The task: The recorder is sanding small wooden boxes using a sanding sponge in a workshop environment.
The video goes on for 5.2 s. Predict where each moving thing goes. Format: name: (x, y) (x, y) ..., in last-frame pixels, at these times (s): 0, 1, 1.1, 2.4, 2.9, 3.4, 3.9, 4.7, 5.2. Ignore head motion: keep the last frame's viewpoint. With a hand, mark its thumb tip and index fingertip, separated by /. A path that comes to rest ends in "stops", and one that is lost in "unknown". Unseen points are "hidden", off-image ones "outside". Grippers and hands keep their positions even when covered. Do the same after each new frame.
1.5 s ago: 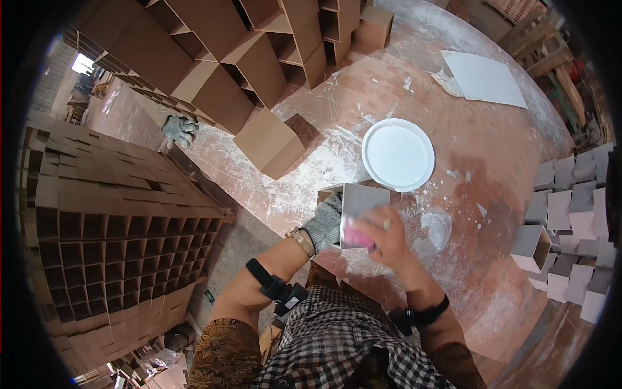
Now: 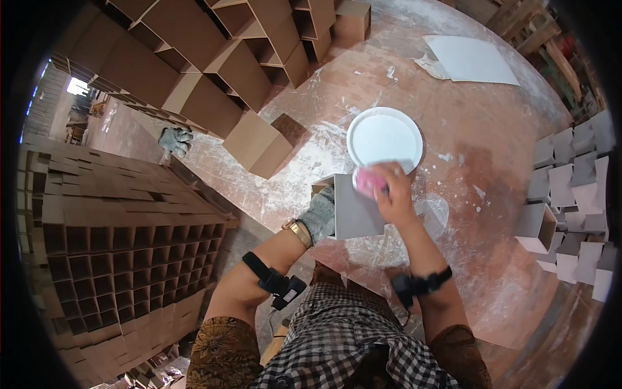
white-coated small wooden box: (352, 206) (353, 206) (354, 205) (335, 206) (339, 211) (343, 208) (345, 205) (348, 202) (353, 202)
pink sanding sponge: (369, 182) (350, 270) (356, 270) (392, 254) (373, 212) (373, 246) (365, 250) (360, 247) (365, 212)
left hand: (349, 196)/(361, 191) (364, 213)/(371, 191) (365, 213)/(372, 190) (339, 209)/(338, 195) (343, 212)/(344, 198) (345, 209)/(346, 197) (347, 209)/(347, 198) (351, 205)/(351, 198) (354, 199)/(354, 196)
right hand: (378, 187)/(369, 169) (358, 269)/(352, 253) (364, 270)/(359, 256) (389, 237)/(386, 229) (366, 200)/(375, 198) (370, 223)/(379, 222) (359, 228)/(365, 226) (354, 218)/(362, 218) (361, 194)/(367, 196)

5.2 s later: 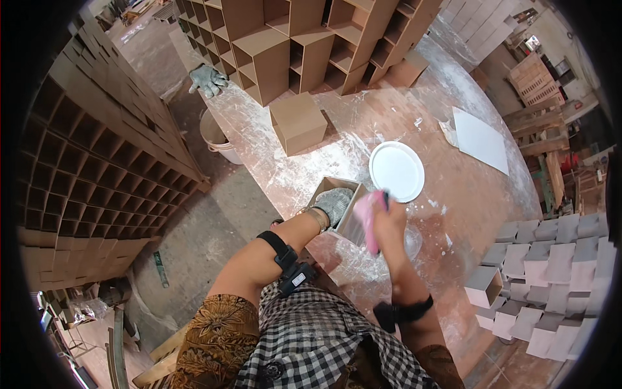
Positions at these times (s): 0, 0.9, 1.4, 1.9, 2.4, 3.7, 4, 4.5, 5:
white-coated small wooden box: (350, 208) (349, 214) (345, 217) (334, 216) (336, 212) (340, 214) (336, 212) (342, 216) (342, 218)
pink sanding sponge: (368, 217) (373, 193) (360, 188) (346, 199) (348, 218) (368, 200) (350, 214) (362, 189) (364, 186)
left hand: (353, 206)/(352, 204) (354, 212)/(353, 209) (351, 211)/(353, 206) (344, 221)/(347, 212) stops
right hand: (373, 200)/(373, 205) (374, 183)/(379, 184) (361, 196)/(363, 178) (357, 213)/(351, 192) (360, 227)/(354, 208) (370, 219)/(368, 198) (360, 226)/(352, 206) (362, 201)/(362, 184) (364, 200)/(364, 178)

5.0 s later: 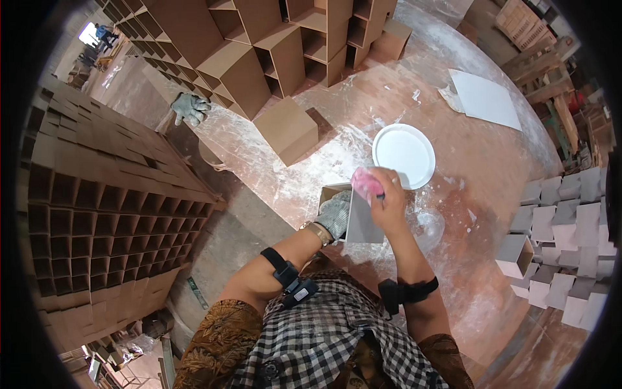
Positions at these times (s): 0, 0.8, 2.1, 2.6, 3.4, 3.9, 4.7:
white-coated small wooden box: (356, 214) (354, 207) (338, 210) (343, 209) (347, 208) (351, 200) (349, 201)
pink sanding sponge: (366, 184) (346, 251) (369, 239) (383, 205) (354, 239) (341, 228) (410, 264)
left hand: (359, 213)/(359, 203) (355, 218)/(355, 205) (340, 214)/(343, 200) (342, 215)/(343, 198) (351, 213)/(352, 200) (357, 219)/(361, 206) (345, 201)/(349, 200)
right hand: (370, 198)/(364, 176) (355, 249)/(344, 235) (376, 246)/(373, 229) (388, 212)/(391, 192) (366, 241)/(358, 224) (353, 236)/(343, 217) (422, 256)/(426, 245)

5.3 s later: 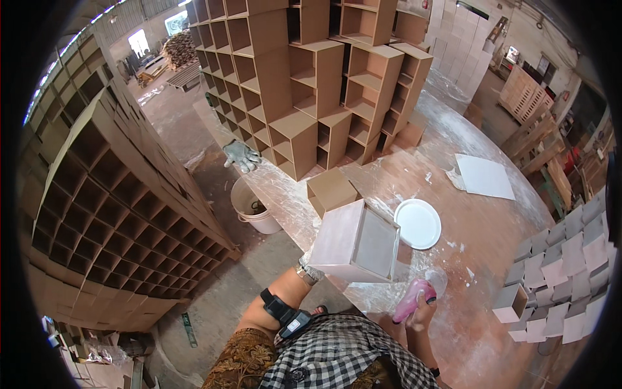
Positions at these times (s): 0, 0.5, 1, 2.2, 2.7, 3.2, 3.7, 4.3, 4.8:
white-coated small wooden box: (355, 241) (349, 243) (363, 244) (375, 231) (369, 219) (372, 212) (370, 206) (363, 208) (365, 209)
pink sanding sponge: (413, 300) (409, 300) (397, 224) (420, 241) (412, 276) (420, 269) (385, 250) (419, 246) (332, 244)
left hand: (356, 239)/(356, 230) (357, 240)/(356, 230) (385, 246)/(386, 233) (391, 241)/(397, 223) (393, 227)/(396, 215) (398, 215)/(397, 203) (396, 212)/(394, 202) (393, 214)/(392, 193) (388, 219)/(386, 194)
right hand: (420, 291)/(424, 281) (416, 291)/(420, 283) (401, 237)/(409, 212) (420, 241)/(427, 225) (409, 278)/(420, 263) (414, 272)/(431, 261) (393, 260)/(399, 244) (418, 250)/(431, 231) (354, 252)/(337, 223)

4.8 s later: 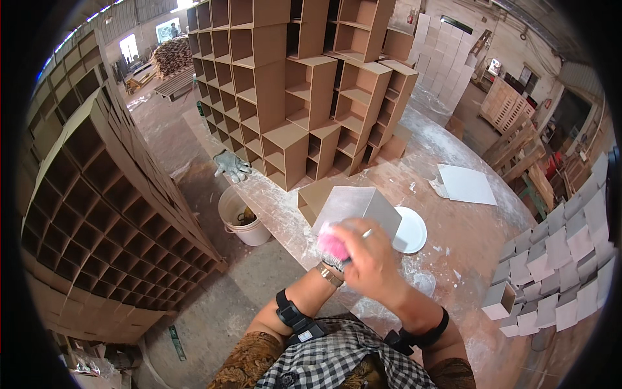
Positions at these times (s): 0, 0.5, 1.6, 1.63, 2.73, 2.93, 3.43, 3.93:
white-coated small wooden box: (358, 214) (364, 228) (363, 234) (363, 235) (380, 266) (380, 266) (390, 261) (442, 238)
pink sanding sponge: (333, 243) (425, 242) (415, 291) (414, 292) (405, 304) (405, 296) (417, 333) (428, 345)
left hand: (380, 222)/(377, 200) (384, 234)/(385, 213) (368, 253)/(365, 240) (369, 253)/(366, 239) (370, 292)/(373, 280) (364, 295)/(372, 283) (389, 257)/(380, 256) (447, 205)/(452, 211)
right hand: (353, 250)/(338, 223) (442, 224)/(436, 213) (426, 278)/(422, 270) (426, 280)/(422, 272) (413, 291)/(409, 287) (414, 283)/(411, 278) (428, 320)/(425, 318) (442, 335)/(439, 333)

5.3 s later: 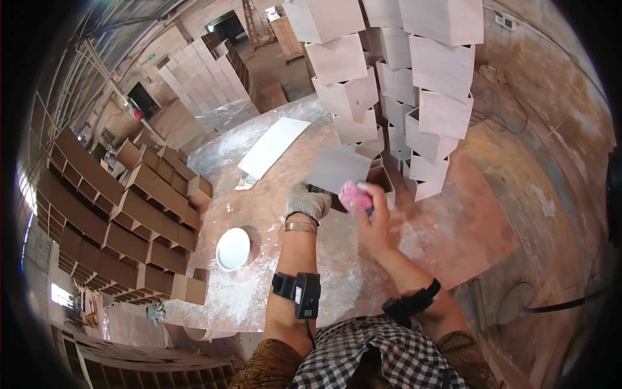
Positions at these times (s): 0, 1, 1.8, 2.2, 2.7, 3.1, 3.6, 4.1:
white-coated small wooden box: (338, 176) (367, 173) stops
pink sanding sponge: (355, 198) (448, 261) (451, 271) (443, 268) (420, 257) (346, 278) (301, 287) (289, 289)
left hand: (311, 178)/(311, 176) (378, 185)/(377, 174) (385, 179)/(385, 171) (387, 183)/(385, 166) (288, 295)/(286, 287) (235, 303)/(231, 299) (184, 300)/(183, 298) (196, 312)/(195, 307)
right hand: (357, 205)/(363, 188) (452, 251)/(456, 245) (456, 258)/(459, 254) (447, 255)/(448, 251) (427, 242)/(420, 240) (346, 260)/(340, 264) (299, 274)/(296, 274) (287, 275)/(285, 276)

